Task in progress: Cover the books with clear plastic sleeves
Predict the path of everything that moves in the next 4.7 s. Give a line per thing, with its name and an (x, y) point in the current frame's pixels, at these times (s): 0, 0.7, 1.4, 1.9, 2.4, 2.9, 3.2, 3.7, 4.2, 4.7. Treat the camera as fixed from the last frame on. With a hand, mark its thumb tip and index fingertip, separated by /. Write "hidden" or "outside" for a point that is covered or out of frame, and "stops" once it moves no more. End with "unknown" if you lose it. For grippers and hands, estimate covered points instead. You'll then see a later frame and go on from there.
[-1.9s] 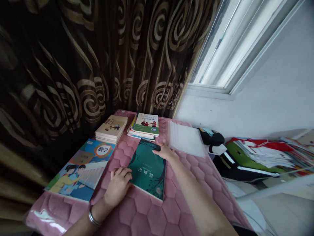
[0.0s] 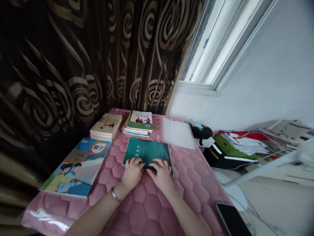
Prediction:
teal book in clear cover: (148, 153) (148, 155) (148, 155) (148, 155) (148, 153) (148, 155) (148, 154) (149, 155) (148, 156) (149, 163)
left hand: (142, 168)/(146, 166) (123, 164)/(127, 162) (121, 164)/(127, 162) (128, 166)/(131, 163) (143, 168)/(147, 168) (124, 164)/(130, 163) (121, 164)/(130, 163) (122, 164)/(130, 163) (127, 167)/(131, 166) (133, 163)/(132, 166)
right hand: (150, 167)/(150, 166) (165, 172)/(165, 170) (172, 174)/(166, 170) (166, 173)/(164, 170) (148, 169)/(146, 168) (165, 172)/(161, 171) (171, 174)/(162, 171) (160, 154)/(155, 151) (153, 146)/(151, 142) (158, 155)/(160, 153)

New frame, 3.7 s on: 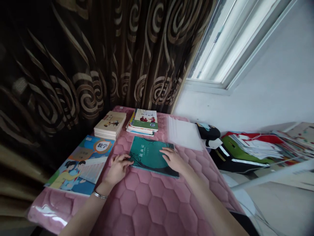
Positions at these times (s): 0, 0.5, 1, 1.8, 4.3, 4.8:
teal book in clear cover: (153, 155) (153, 156) (153, 164) (152, 160) (150, 156) (153, 151)
left hand: (126, 163)/(134, 163) (131, 167)/(135, 166) (137, 163)/(135, 166) (137, 153)/(134, 150) (136, 148)/(138, 152) (141, 151)/(139, 148)
right hand: (165, 155)/(159, 151) (158, 146)/(156, 142) (162, 156)/(165, 154) (161, 160)/(166, 164) (162, 153)/(159, 158) (167, 152)/(166, 148)

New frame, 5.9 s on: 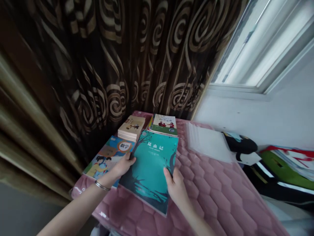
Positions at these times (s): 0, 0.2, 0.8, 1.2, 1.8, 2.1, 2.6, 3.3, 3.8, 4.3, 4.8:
teal book in clear cover: (151, 168) (130, 169) (111, 161) (112, 161) (113, 160) stops
left hand: (136, 158)/(136, 155) (116, 159)/(117, 157) (100, 155)/(99, 153) (101, 155)/(98, 156) stops
right hand: (165, 168)/(164, 168) (143, 167)/(143, 169) (121, 159)/(124, 160) (123, 159)/(127, 159) (124, 158)/(129, 157) (124, 158)/(128, 157) (121, 161)/(131, 156) (120, 165)/(129, 159) (127, 183)/(124, 173) (182, 165)/(179, 167) (203, 149)/(204, 143)

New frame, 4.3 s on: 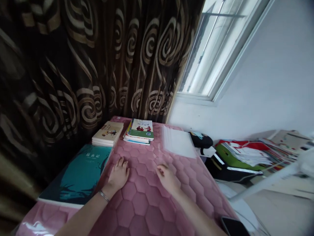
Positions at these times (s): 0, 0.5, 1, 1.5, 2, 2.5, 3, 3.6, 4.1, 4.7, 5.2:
clear plastic sleeve: hidden (179, 142) (179, 143) (149, 192) (150, 193) (148, 192) (148, 190) (148, 185) (152, 187) (151, 181) (147, 179)
left hand: (127, 168)/(127, 162) (127, 169)/(128, 162) (127, 168)/(127, 162) (130, 168)/(127, 162) (142, 188)/(144, 180) outside/(167, 203) (142, 193)/(143, 177) (110, 169)/(111, 165) (120, 177)/(123, 167) (141, 183)/(141, 170) (142, 184)/(142, 169)
right hand: (157, 168)/(155, 170) (175, 150)/(176, 144) (179, 151)/(177, 148) (157, 186)/(153, 180) (168, 171)/(168, 168) (171, 168)/(169, 162) (161, 173)/(158, 172) (176, 171)/(173, 167) (182, 178)/(179, 173) (164, 176)/(164, 170) unknown

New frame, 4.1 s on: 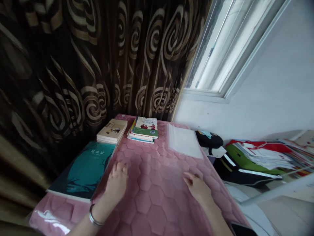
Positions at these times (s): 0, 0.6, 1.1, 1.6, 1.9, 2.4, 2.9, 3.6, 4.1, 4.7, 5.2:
clear plastic sleeve: (155, 185) (154, 179) (149, 177) (150, 180) (149, 180) (152, 189) (149, 186) (155, 186) stops
white and green book with red figures: (146, 127) (146, 127) (146, 127) (146, 130) (147, 129) (161, 160) (167, 183) (176, 187) stops
left hand: (123, 174)/(126, 164) (143, 181)/(144, 168) (144, 182)/(144, 167) (144, 182)/(144, 167) (144, 182)/(144, 167) (143, 180)/(143, 168) (142, 180)/(143, 167) (156, 197)/(157, 178) (155, 198)/(157, 179) (155, 198)/(156, 181) (154, 199)/(157, 182)
right hand: (186, 178)/(183, 173) (168, 175)/(168, 169) unknown

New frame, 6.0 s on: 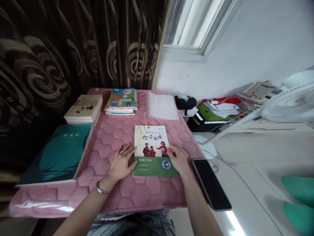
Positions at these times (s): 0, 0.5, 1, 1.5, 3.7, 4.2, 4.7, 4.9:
clear plastic sleeve: (134, 153) (133, 155) (131, 154) (131, 154) (131, 133) (136, 130) (132, 132) (132, 132)
white and green book with red figures: (154, 151) (153, 151) (152, 150) (151, 150) hidden hidden (136, 169) (136, 169)
left hand: (135, 160)/(137, 148) (136, 163)/(136, 148) (135, 162)/(136, 148) (134, 162)/(135, 148) (117, 115)/(120, 115) (132, 116)/(129, 112) (133, 166)/(137, 157) (125, 204)/(133, 166)

